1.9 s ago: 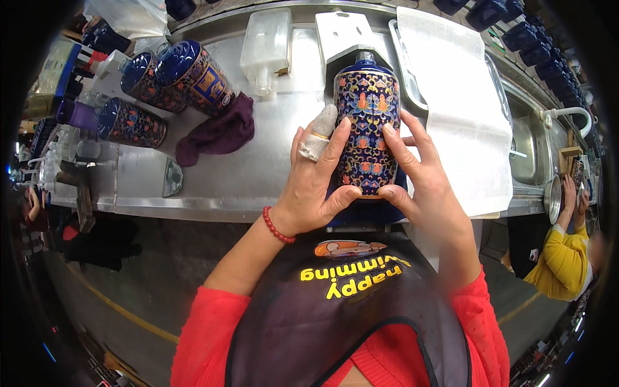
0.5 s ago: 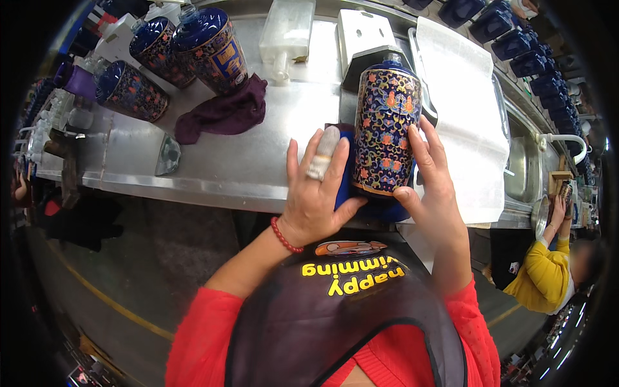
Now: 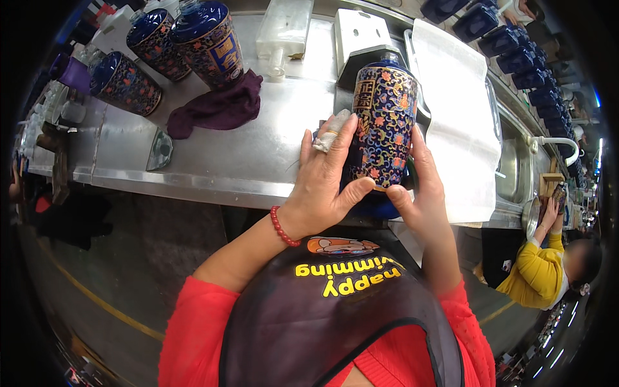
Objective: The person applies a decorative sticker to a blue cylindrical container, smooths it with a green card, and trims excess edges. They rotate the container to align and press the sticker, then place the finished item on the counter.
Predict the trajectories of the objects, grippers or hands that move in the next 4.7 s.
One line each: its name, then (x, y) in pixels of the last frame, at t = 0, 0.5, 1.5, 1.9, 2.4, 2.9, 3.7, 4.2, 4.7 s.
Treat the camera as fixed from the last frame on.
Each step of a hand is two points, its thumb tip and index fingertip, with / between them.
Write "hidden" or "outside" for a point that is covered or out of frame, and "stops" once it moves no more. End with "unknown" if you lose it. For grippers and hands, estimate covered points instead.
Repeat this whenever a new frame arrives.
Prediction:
right hand: (384, 187)/(412, 130) (382, 188)/(412, 129) (382, 185)/(414, 129) (384, 194)/(416, 131) (383, 193)/(414, 138) (377, 199)/(410, 143) (384, 204)/(386, 175) (381, 212)/(384, 185) (389, 209)/(398, 184)

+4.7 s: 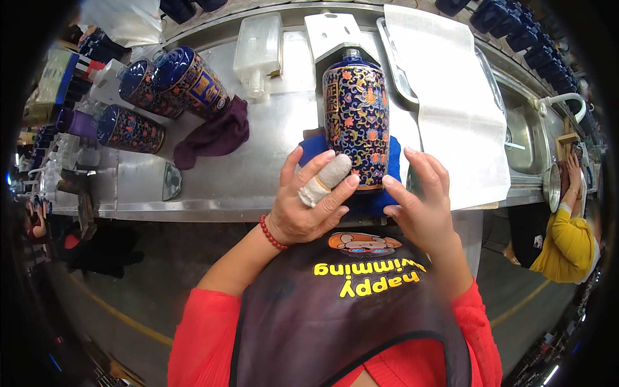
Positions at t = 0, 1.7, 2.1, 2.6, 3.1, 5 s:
left hand: (339, 204)/(353, 181) (344, 238)/(342, 189) (351, 250)/(363, 220) (344, 226)/(349, 175) (362, 194)/(362, 126) (367, 122)/(358, 73)
right hand: (386, 205)/(386, 178) (372, 208)/(371, 179) (373, 209)/(373, 179) (373, 212)/(372, 182) (370, 216)/(372, 184) (390, 191)/(397, 151)

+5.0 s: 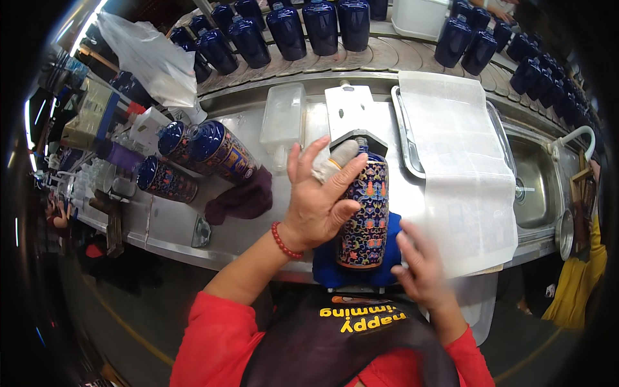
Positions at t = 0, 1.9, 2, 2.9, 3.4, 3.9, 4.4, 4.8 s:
blue bottle with ornate floral pattern: hidden (555, 280) (555, 280) (562, 266) (543, 248) (480, 248) (421, 279) (385, 293)
left hand: (365, 212)/(363, 161) (518, 239)/(536, 230) (528, 243)/(544, 237) (566, 242)/(572, 232) (506, 141)/(499, 147) (388, 168)/(387, 149) (299, 185)/(303, 187) (259, 204)/(269, 199)
right hand: (390, 264)/(396, 231) (420, 242)/(437, 222) (430, 249)/(446, 231) (516, 275)/(522, 259) (485, 276)/(505, 239) (442, 267)/(444, 222) (422, 282)/(408, 249) (409, 287)/(389, 260)

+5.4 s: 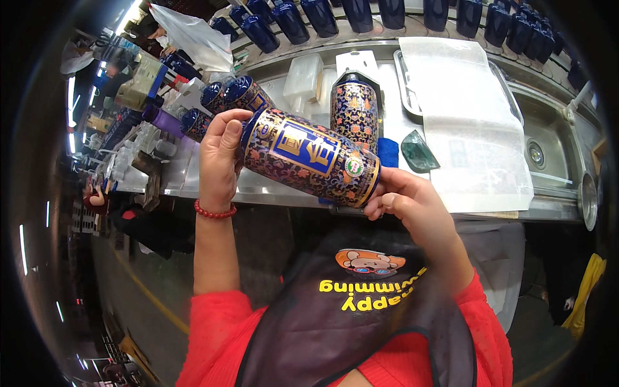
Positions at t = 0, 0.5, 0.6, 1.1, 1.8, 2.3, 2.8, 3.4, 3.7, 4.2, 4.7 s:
blue bottle with ornate floral pattern: (309, 158) (252, 172) (244, 176) (235, 182) (231, 185) (242, 181) (231, 177) (228, 191) (224, 198) (228, 161) (248, 153)
left hand: (233, 116)/(248, 116) (194, 130)/(209, 136) (192, 132)/(205, 141) (191, 149)/(200, 154) (203, 150)/(211, 155) unknown
right hand: (382, 198)/(361, 175) (343, 188)/(323, 180) (337, 185)/(318, 180) (318, 191)/(301, 189) (315, 189)/(303, 194) (313, 188)/(301, 192) (314, 193)/(301, 189) (302, 211)/(287, 205) (297, 218)/(279, 204) (322, 228)/(301, 209) (405, 178)/(413, 146)

